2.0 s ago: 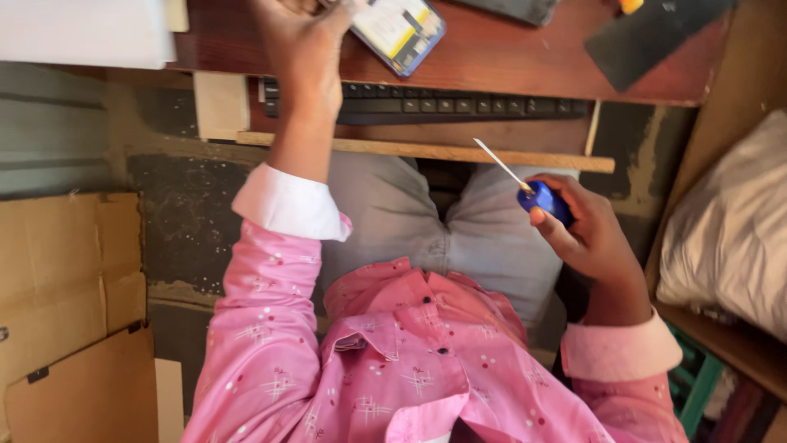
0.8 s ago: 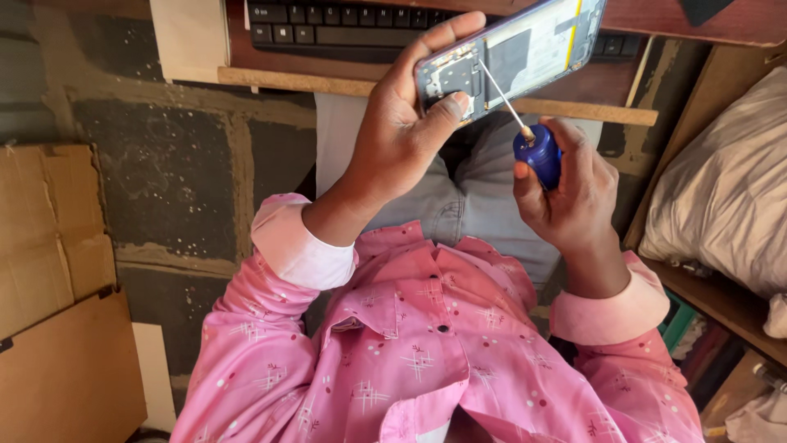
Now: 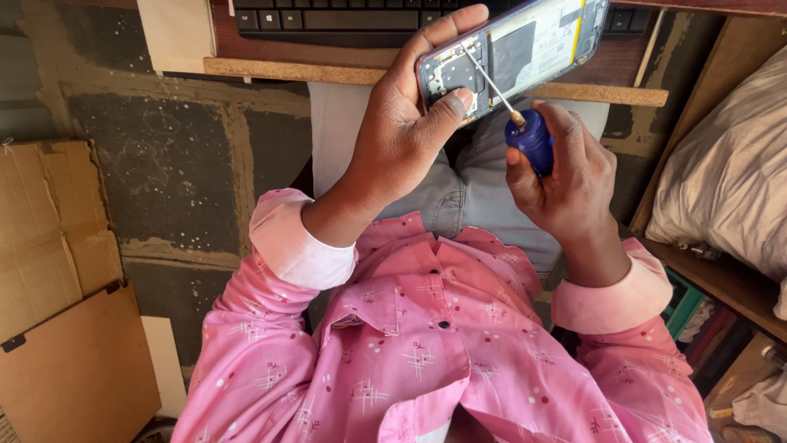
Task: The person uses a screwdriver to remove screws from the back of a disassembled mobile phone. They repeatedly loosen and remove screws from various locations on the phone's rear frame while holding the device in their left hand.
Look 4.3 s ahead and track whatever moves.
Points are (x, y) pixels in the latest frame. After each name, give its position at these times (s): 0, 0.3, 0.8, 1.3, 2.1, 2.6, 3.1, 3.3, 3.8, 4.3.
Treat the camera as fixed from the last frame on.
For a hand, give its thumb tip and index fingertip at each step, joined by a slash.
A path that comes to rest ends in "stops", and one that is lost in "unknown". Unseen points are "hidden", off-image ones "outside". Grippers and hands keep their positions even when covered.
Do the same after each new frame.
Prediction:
blue-handled screwdriver: (523, 127) (520, 126) (509, 133) (533, 122) (536, 121) (539, 122) (546, 122) stops
right hand: (504, 145)/(538, 108) (503, 147)/(537, 104) (492, 152)/(527, 110) (513, 141)/(550, 105) (516, 140)/(554, 107) (522, 139)/(558, 107) (532, 139)/(572, 107) (527, 140)/(566, 106) stops

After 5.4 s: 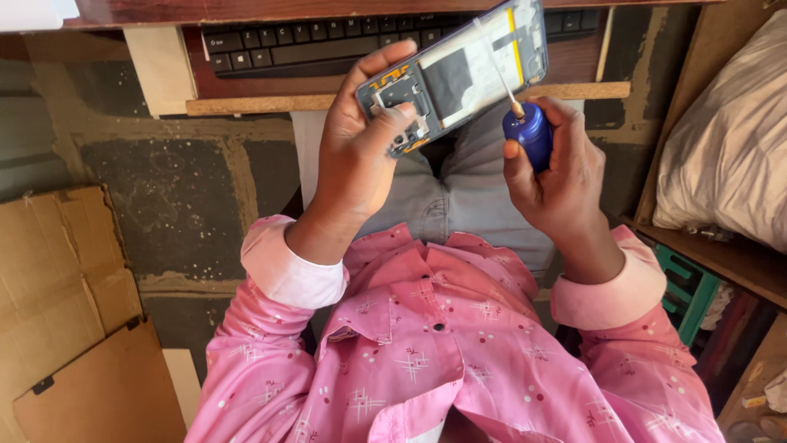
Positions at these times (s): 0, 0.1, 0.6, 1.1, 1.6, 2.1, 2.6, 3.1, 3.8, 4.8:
disassembled smartphone: (453, 79) (450, 82) (443, 95) (432, 92) (440, 97) (442, 100) (441, 98) (439, 98) stops
blue-handled screwdriver: (523, 121) (523, 120) (491, 143) (490, 147) (492, 142) stops
left hand: (408, 110)/(406, 53) (398, 107)/(400, 55) (416, 99)/(405, 73) (411, 93)/(401, 74) (418, 101)/(398, 80) (419, 102)/(396, 73) (417, 100)/(394, 73) stops
right hand: (506, 139)/(537, 105) (510, 139)/(535, 108) (480, 164)/(499, 125) (480, 163)/(502, 125) (482, 160)/(504, 120) (483, 159)/(508, 120) (481, 157)/(505, 119) (488, 155)/(511, 118) (484, 153)/(506, 119) (481, 157)/(504, 121)

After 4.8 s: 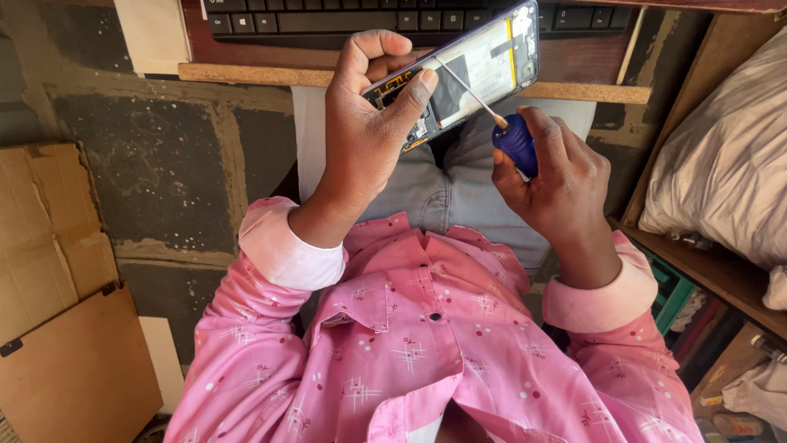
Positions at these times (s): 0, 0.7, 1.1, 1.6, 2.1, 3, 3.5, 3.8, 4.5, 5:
blue-handled screwdriver: (508, 130) (511, 127) (506, 132) (511, 130) (513, 130) (505, 132) (514, 127) (523, 123) (526, 119) (532, 117)
right hand: (495, 147)/(523, 112) (499, 145)/(528, 107) (493, 148)/(524, 111) (499, 146)/(528, 112) (499, 146)/(529, 111) (495, 148)/(523, 113) (499, 145)/(530, 109) (509, 139)/(541, 102) (514, 136)/(544, 101) (517, 133)/(550, 100)

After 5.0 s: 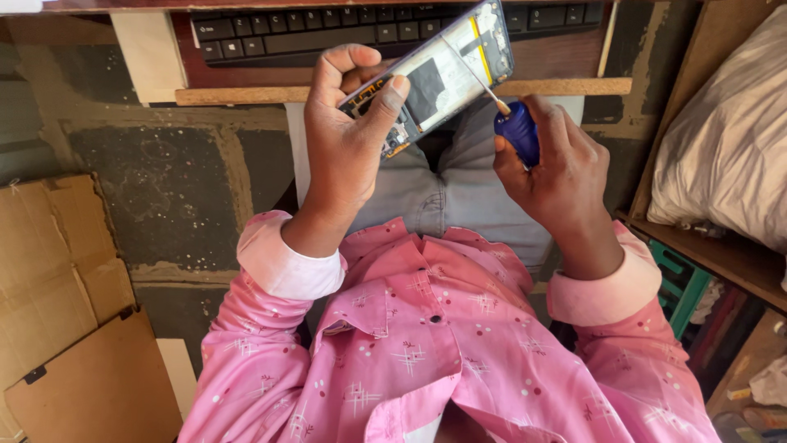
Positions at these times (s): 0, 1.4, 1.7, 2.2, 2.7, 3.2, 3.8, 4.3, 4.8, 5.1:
blue-handled screwdriver: (510, 118) (511, 120) (516, 116) (512, 118) (514, 116) (513, 118) (525, 110) stops
right hand: (498, 135)/(526, 101) (502, 137)/(529, 99) (503, 134)/(533, 94) (500, 135)/(528, 98) (501, 136)/(531, 97) (500, 137)/(530, 99) (511, 126)/(543, 88) (508, 133)/(539, 93) stops

